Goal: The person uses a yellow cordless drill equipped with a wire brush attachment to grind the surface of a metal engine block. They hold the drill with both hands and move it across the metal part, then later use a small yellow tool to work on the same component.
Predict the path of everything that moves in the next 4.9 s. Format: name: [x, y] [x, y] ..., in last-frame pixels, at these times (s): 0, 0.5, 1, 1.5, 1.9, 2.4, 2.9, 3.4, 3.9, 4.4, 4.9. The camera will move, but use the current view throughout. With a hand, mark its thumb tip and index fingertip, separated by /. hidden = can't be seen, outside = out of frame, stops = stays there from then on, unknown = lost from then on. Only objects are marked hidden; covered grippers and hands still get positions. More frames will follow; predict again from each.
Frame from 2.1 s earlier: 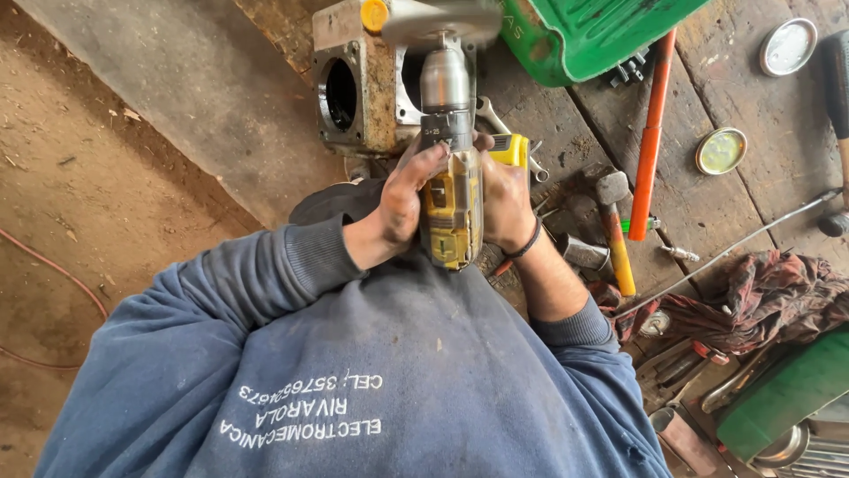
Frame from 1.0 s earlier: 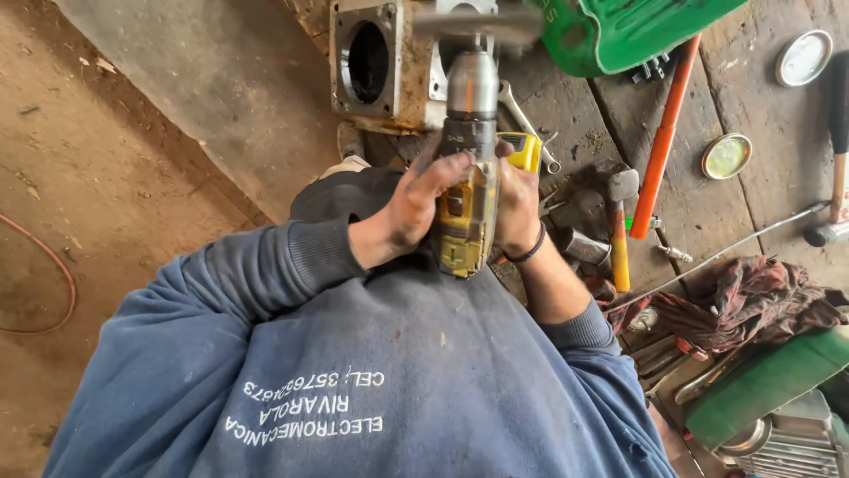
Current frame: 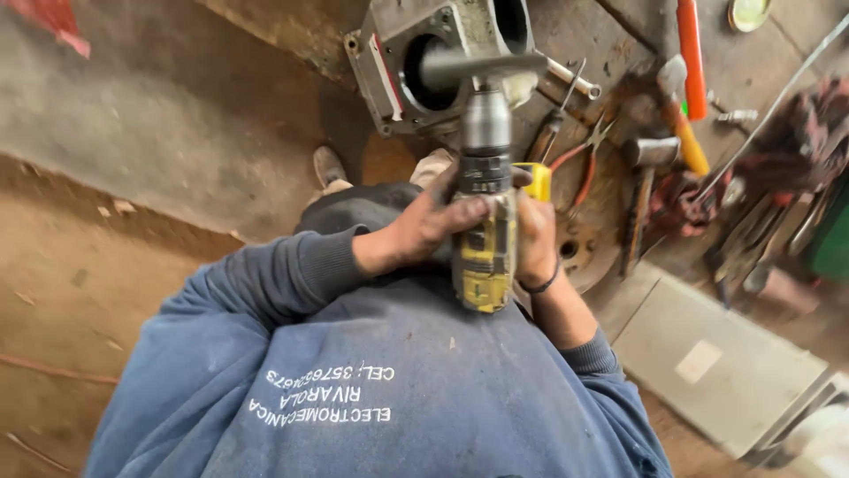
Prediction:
yellow cordless drill with wire brush: [487, 202] [392, 148] [408, 149] [399, 142] [410, 146] [405, 158] [405, 173] [414, 188] [423, 201] [427, 208] [409, 212]
left hand: [486, 200]/[513, 167] [395, 135]/[423, 123] [414, 131]/[435, 124] [408, 122]/[427, 115] [419, 128]/[439, 121] [414, 140]/[434, 134] [416, 162]/[435, 158] [424, 180]/[441, 172] [433, 194]/[450, 183] [433, 205]/[448, 189] [415, 208]/[432, 198]
right hand: [487, 204]/[483, 185] [390, 172]/[403, 134] [393, 174]/[405, 136] [397, 173]/[404, 147] [397, 177]/[411, 160] [396, 188]/[410, 171] [398, 203]/[410, 187] [403, 211]/[414, 192] [409, 220]/[419, 195] [410, 224]/[419, 201] [396, 235]/[405, 213]

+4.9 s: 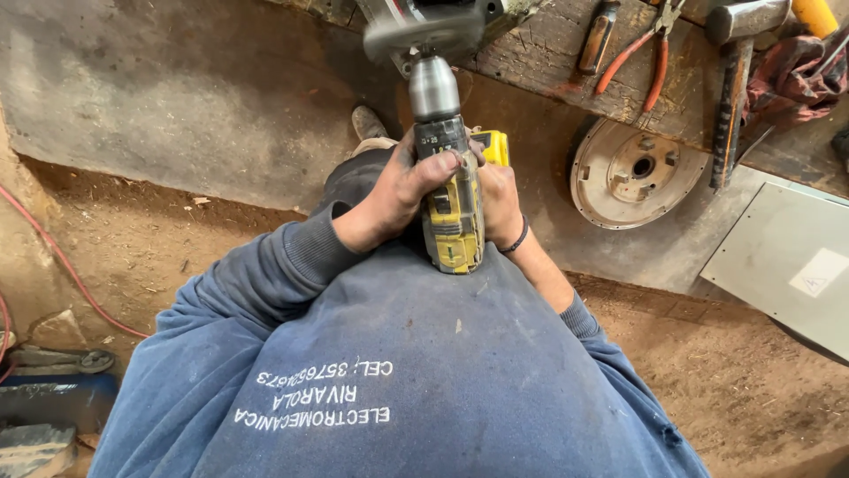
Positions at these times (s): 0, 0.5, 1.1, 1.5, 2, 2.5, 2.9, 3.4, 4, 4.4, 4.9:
yellow cordless drill with wire brush: [447, 165] [441, 177] [435, 160] [434, 158] [449, 148] [418, 140] [418, 124] [426, 104] [435, 101] [405, 148] [467, 197]
left hand: [449, 160]/[469, 144] [441, 170]/[460, 140] [432, 150]/[454, 133] [429, 145]/[449, 117] [443, 136]/[463, 103] [402, 120]/[433, 105] [400, 101]/[428, 83] [410, 85]/[438, 75] [425, 81]/[443, 68] [393, 128]/[417, 112] [482, 186]/[499, 184]
right hand: [440, 191]/[445, 166] [435, 196]/[438, 167] [435, 187]/[435, 147] [440, 181]/[440, 146] [446, 170]/[448, 135] [430, 165]/[427, 125] [430, 154]/[426, 120] [436, 140]/[429, 99] [441, 137]/[437, 90] [419, 170]/[427, 141] [449, 210]/[472, 179]

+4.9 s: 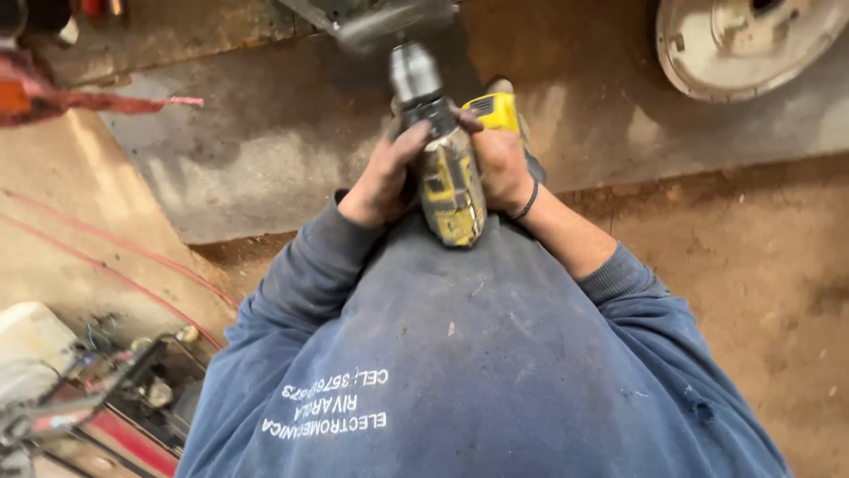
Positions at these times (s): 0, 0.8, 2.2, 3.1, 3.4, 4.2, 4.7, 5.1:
yellow cordless drill with wire brush: [439, 149] [395, 129] [401, 108] [409, 86] [413, 80] [423, 66] [421, 72] [418, 73]
left hand: [424, 133]/[461, 120] [407, 122]/[418, 111] [416, 93]/[425, 88] [428, 67]/[437, 72] [433, 60]/[443, 72] [444, 40]/[454, 65] [440, 50]/[451, 70] [438, 51]/[451, 72]
right hand: [441, 170]/[447, 127] [396, 146]/[399, 128] [402, 126]/[409, 100] [410, 109]/[415, 85] [411, 104]/[418, 79] [415, 94]/[428, 65] [414, 102]/[423, 83] [412, 97]/[422, 75]

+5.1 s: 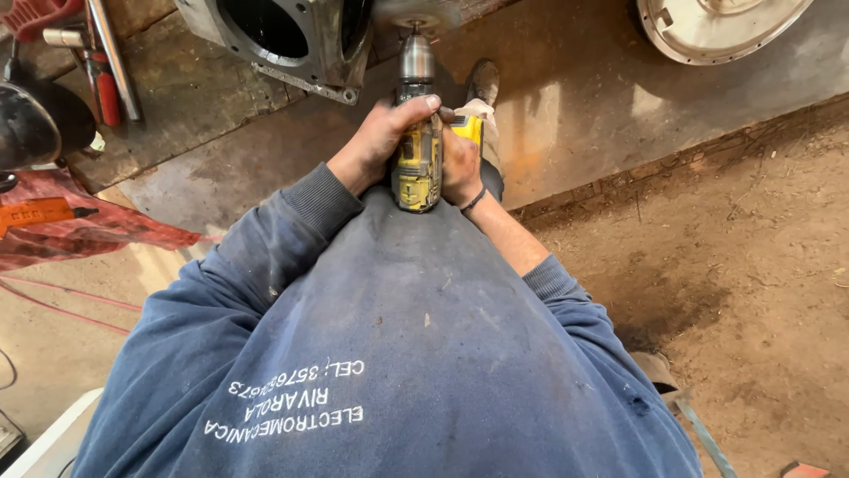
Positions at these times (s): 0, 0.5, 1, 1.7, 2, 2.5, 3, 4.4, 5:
yellow cordless drill with wire brush: [418, 122] [423, 105] [427, 95] [436, 77] [437, 74] [441, 66] [440, 67] [448, 80] [443, 72]
left hand: [432, 102]/[448, 115] [437, 84]/[453, 99] [443, 73]/[460, 88] [453, 49]/[469, 67] [453, 51]/[468, 61] [456, 40]/[469, 46] [455, 39]/[469, 46] [463, 64]/[479, 67] [454, 56]/[467, 43]
right hand: [416, 143]/[422, 121] [417, 132]/[423, 109] [424, 120]/[429, 90] [430, 104]/[436, 76] [430, 106]/[435, 81] [435, 97]/[444, 61] [434, 94]/[440, 63] [449, 105]/[455, 80] [442, 90]/[446, 62]

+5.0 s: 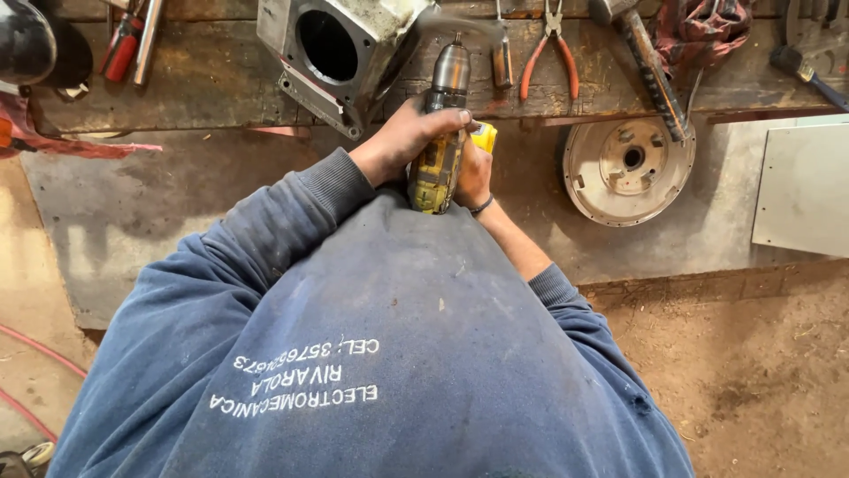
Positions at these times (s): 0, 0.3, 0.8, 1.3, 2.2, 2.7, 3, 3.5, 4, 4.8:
yellow cordless drill with wire brush: [443, 130] [442, 133] [439, 136] [436, 144] [429, 152] [422, 162] [419, 165] [417, 168] [414, 174] [399, 170]
left hand: [463, 114]/[468, 114] [463, 121]/[461, 112] [462, 128]/[457, 110] [456, 136]/[452, 117] [448, 146]/[447, 125] [439, 155]/[440, 134] [436, 158]/[437, 137] [434, 165]/[435, 149] [430, 166]/[428, 152] [407, 156]/[414, 152]
right hand: [434, 147]/[444, 127] [433, 150]/[442, 132] [430, 151]/[442, 132] [430, 159]/[440, 142] [423, 165]/[432, 146] [418, 170]/[425, 153] [417, 175]/[425, 158] [413, 184]/[422, 169] [407, 189]/[414, 171] [403, 186]/[409, 171]

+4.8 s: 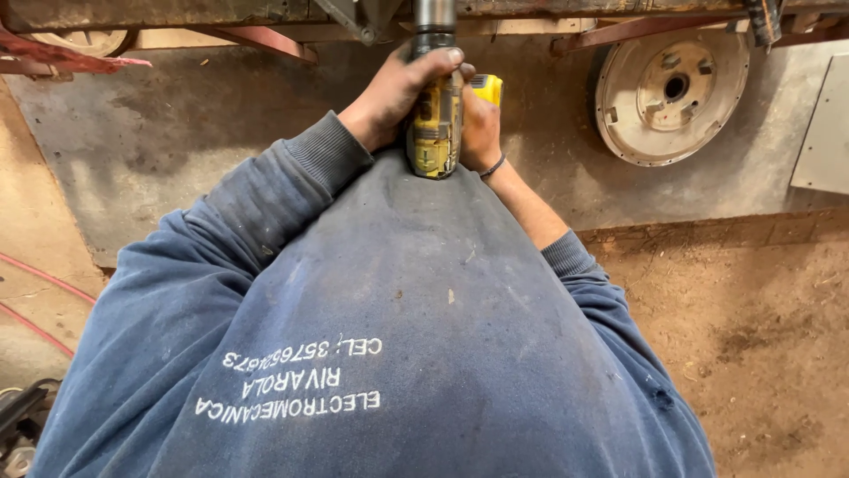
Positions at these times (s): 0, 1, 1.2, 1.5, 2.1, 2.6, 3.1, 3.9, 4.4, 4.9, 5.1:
yellow cordless drill with wire brush: [436, 81] [426, 119] [428, 116] [448, 108] [506, 66] [493, 67] [493, 66] [487, 66] stops
left hand: [452, 57]/[456, 56] [442, 102]/[448, 103] [443, 101]/[451, 101] [463, 87]/[471, 87] [512, 36]/[516, 33] [497, 39]/[509, 35] [494, 39]/[509, 35] [494, 35]/[510, 33] [491, 40]/[503, 38] [490, 39]/[493, 29] [492, 38]/[494, 27]
right hand: [438, 105]/[446, 86] [417, 142]/[430, 120] [421, 141]/[434, 118] [446, 128]/[454, 107] [514, 88]/[517, 70] [513, 84]/[522, 70] [514, 83]/[526, 69] [506, 85]/[518, 71] [501, 91]/[511, 74] stops

